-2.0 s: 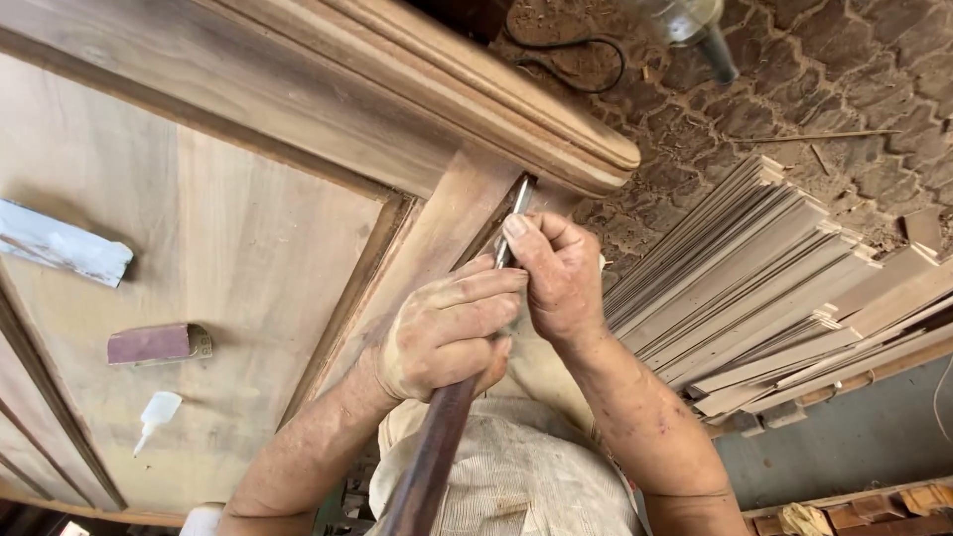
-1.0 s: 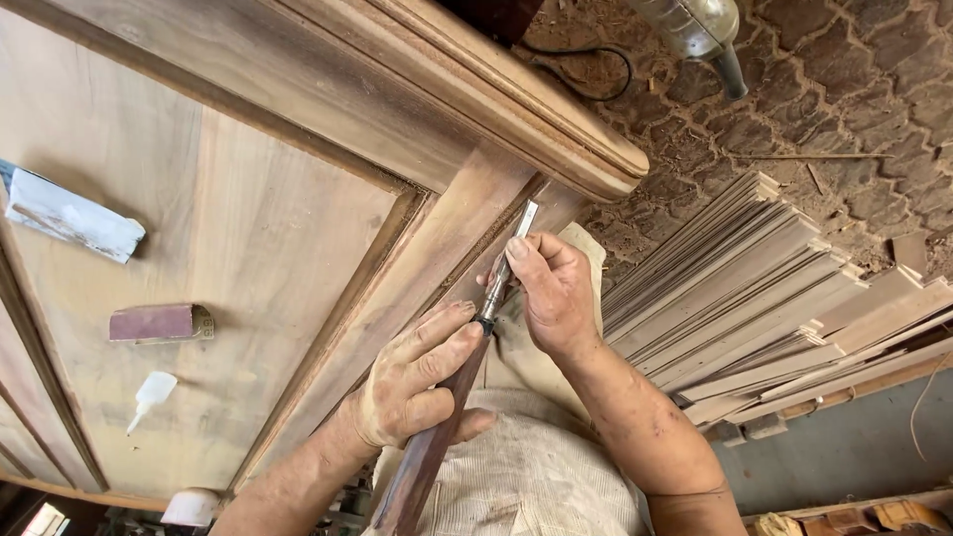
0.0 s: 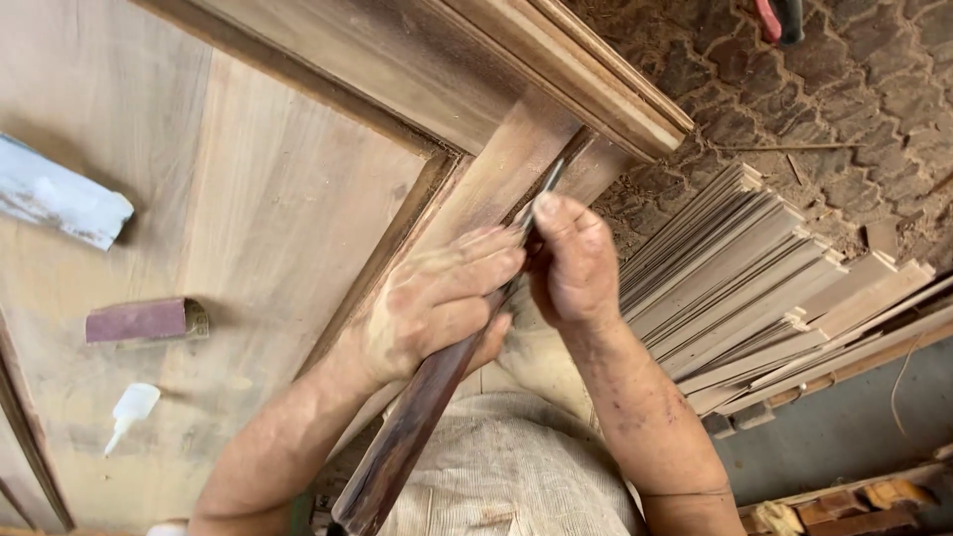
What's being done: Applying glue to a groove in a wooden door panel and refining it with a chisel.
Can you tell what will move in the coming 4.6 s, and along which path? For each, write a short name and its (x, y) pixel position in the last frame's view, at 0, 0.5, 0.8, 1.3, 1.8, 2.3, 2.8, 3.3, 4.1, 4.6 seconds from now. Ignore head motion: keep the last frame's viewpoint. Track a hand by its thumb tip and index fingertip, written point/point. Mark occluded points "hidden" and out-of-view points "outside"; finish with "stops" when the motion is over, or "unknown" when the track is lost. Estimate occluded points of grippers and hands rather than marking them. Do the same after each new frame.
long chisel with dark wooden handle: (451, 354) (370, 436) (342, 469) (429, 402) (462, 334) (373, 441) (293, 519) (308, 502) (327, 461) (272, 521)
left hand: (505, 316)/(487, 319) (398, 411)/(383, 414) (372, 450)/(357, 451) (478, 390)/(457, 383) (524, 319)/(504, 315) (399, 431)/(387, 426) (297, 528)/(290, 522) (331, 504)/(311, 517) (339, 476)/(331, 470) (278, 535)/(268, 531)
right hand: (543, 201)/(529, 221) (447, 304)/(445, 322) (408, 355)/(408, 370) (504, 266)/(484, 275) (548, 199)/(524, 213) (440, 316)/(435, 330) (346, 410)/(345, 419) (365, 397)/(360, 398) (388, 365)/(384, 369) (331, 418)/(330, 426)

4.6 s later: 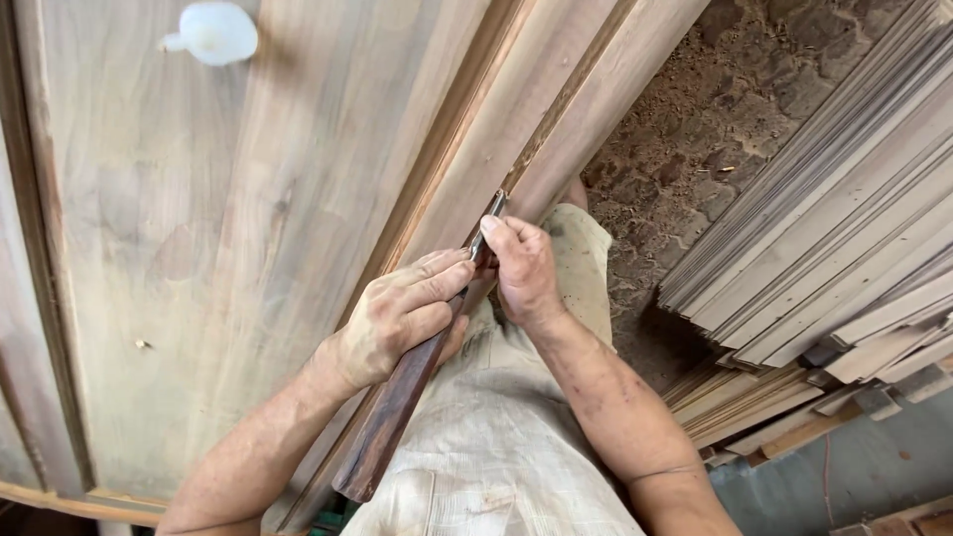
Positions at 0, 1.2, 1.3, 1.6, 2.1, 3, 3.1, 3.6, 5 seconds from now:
long chisel with dark wooden handle: (424, 350) (532, 175) (525, 173) (498, 197) (408, 351) (456, 275) (454, 288) (387, 371) (455, 346)
left hand: (470, 313)/(444, 318) (612, 133)/(605, 119) (610, 121)/(600, 112) (573, 149)/(562, 141) (458, 305)/(446, 307) (504, 233)/(488, 243) (505, 237)/(487, 245) (434, 362)/(412, 354) (471, 372)/(434, 358)
right hand: (492, 220)/(487, 241) (596, 73)/(582, 99) (595, 71)/(580, 95) (574, 87)/(558, 116) (478, 233)/(474, 255) (525, 172)/(516, 191) (525, 174)/(515, 192) (457, 290)/(466, 314) (506, 262)/(487, 261)

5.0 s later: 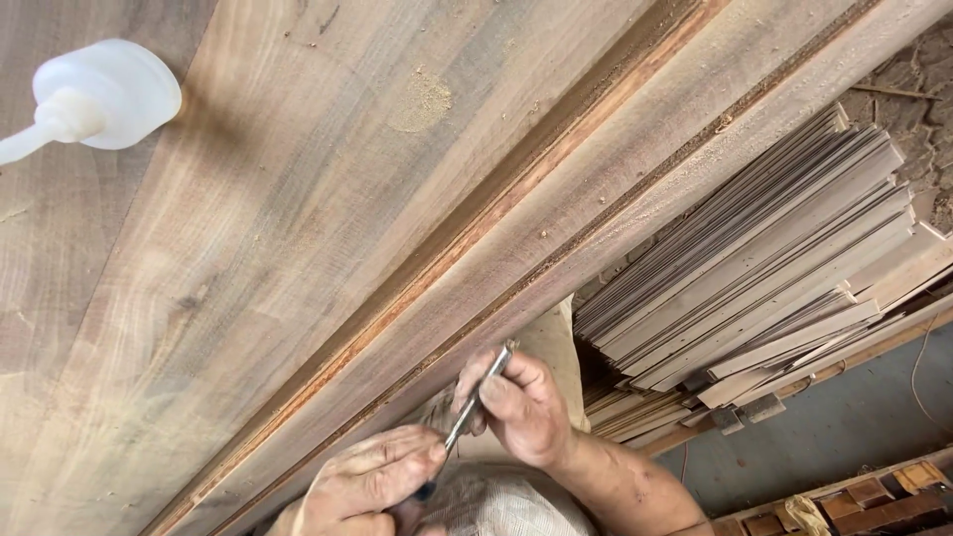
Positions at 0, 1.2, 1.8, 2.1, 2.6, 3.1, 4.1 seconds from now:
long chisel with dark wooden handle: (417, 499) outside outside outside outside (496, 475) (525, 325)
left hand: (430, 519)/(385, 503) outside outside outside outside (582, 460)/(538, 402) (592, 276)/(549, 285)
right hand: (487, 397)/(462, 386) (447, 427)/(464, 442) (431, 441)/(436, 429) (472, 445)/(486, 435) (471, 408)/(486, 417) (568, 312)/(559, 320) (565, 259)/(620, 191)

